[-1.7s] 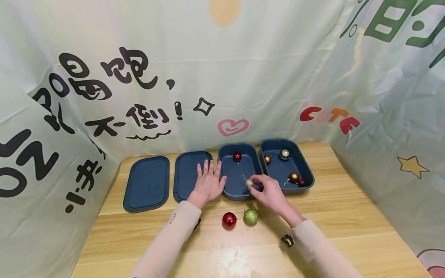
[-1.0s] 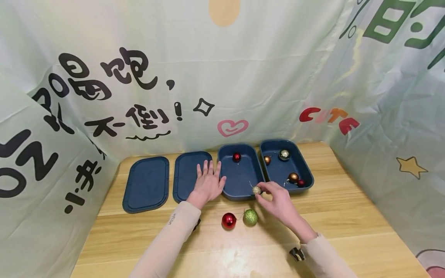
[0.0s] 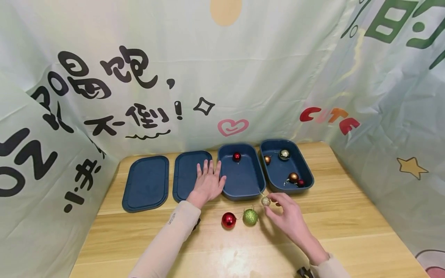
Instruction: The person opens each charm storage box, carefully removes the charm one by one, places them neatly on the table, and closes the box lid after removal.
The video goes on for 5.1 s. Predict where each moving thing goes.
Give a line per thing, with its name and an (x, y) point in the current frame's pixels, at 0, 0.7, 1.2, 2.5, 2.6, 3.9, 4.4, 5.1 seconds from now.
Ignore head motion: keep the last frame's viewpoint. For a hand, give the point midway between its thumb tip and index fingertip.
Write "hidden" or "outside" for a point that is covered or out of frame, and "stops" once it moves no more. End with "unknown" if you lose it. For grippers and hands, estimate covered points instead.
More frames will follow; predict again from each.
small gold glitter bauble: (266, 202) (269, 212) stops
right hand: (271, 205) (274, 214) (275, 220) (275, 219) (275, 219) (278, 210) (274, 192) (257, 163)

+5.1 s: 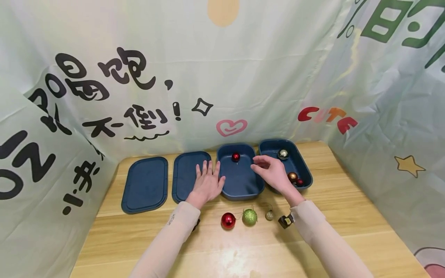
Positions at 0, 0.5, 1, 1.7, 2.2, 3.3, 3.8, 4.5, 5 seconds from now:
right hand: (256, 163) (247, 154) (239, 154) (241, 155) (239, 157) (238, 158) (238, 159) (238, 156) (239, 160)

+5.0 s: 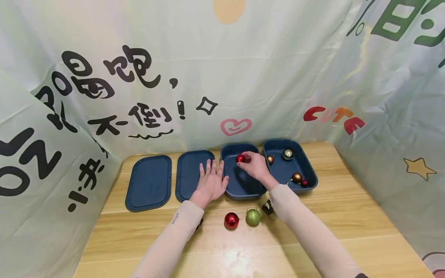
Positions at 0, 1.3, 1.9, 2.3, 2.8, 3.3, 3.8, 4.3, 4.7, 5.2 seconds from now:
small shiny red bauble: (240, 160) (247, 167) (253, 170) (255, 173) (260, 179) (266, 184) (271, 189) (276, 194) (280, 200) (286, 206)
right hand: (243, 160) (251, 167) (256, 171) (259, 174) (264, 180) (270, 186) (274, 190) (279, 195) (284, 201) (290, 208)

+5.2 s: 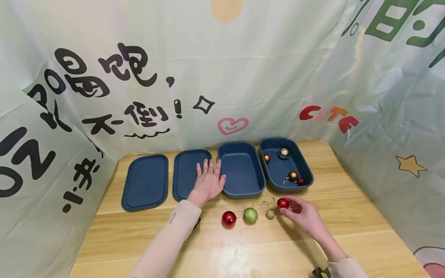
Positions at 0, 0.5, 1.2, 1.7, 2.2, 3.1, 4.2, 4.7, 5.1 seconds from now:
small shiny red bauble: (283, 204) (286, 207) (289, 210) stops
right hand: (286, 206) (290, 210) (292, 212) (293, 214) (293, 214) (282, 158) (272, 157) (272, 160) (274, 160)

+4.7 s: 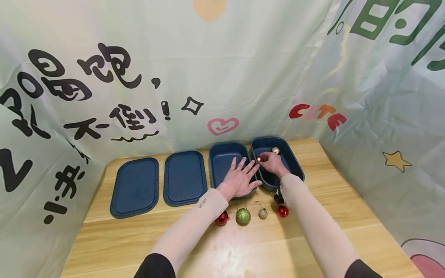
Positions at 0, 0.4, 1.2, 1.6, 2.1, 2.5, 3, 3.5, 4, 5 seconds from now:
matte copper bauble: (259, 159) (262, 158) (270, 167) (273, 178) (267, 191) (260, 203) (248, 221) (236, 236) (231, 247) (229, 252)
left hand: (264, 174) (265, 173) (266, 172) (266, 172) (266, 172) (266, 172) (261, 169) (235, 164) (227, 164) unknown
right hand: (264, 159) (266, 159) (276, 168) (278, 179) (272, 193) (265, 205) (251, 223) (240, 239) (233, 252) (232, 257)

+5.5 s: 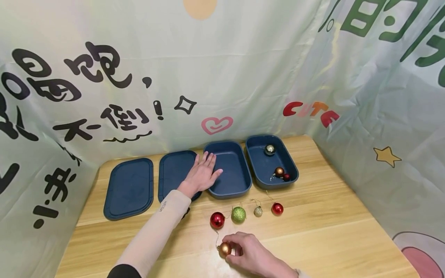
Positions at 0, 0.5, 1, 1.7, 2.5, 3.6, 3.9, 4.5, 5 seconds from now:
left hand: (222, 163) (223, 163) (237, 165) (259, 166) (260, 169) unknown
right hand: (227, 255) (227, 253) (247, 226) (276, 175) (276, 151) (275, 145) (273, 144) (272, 146) (272, 149)

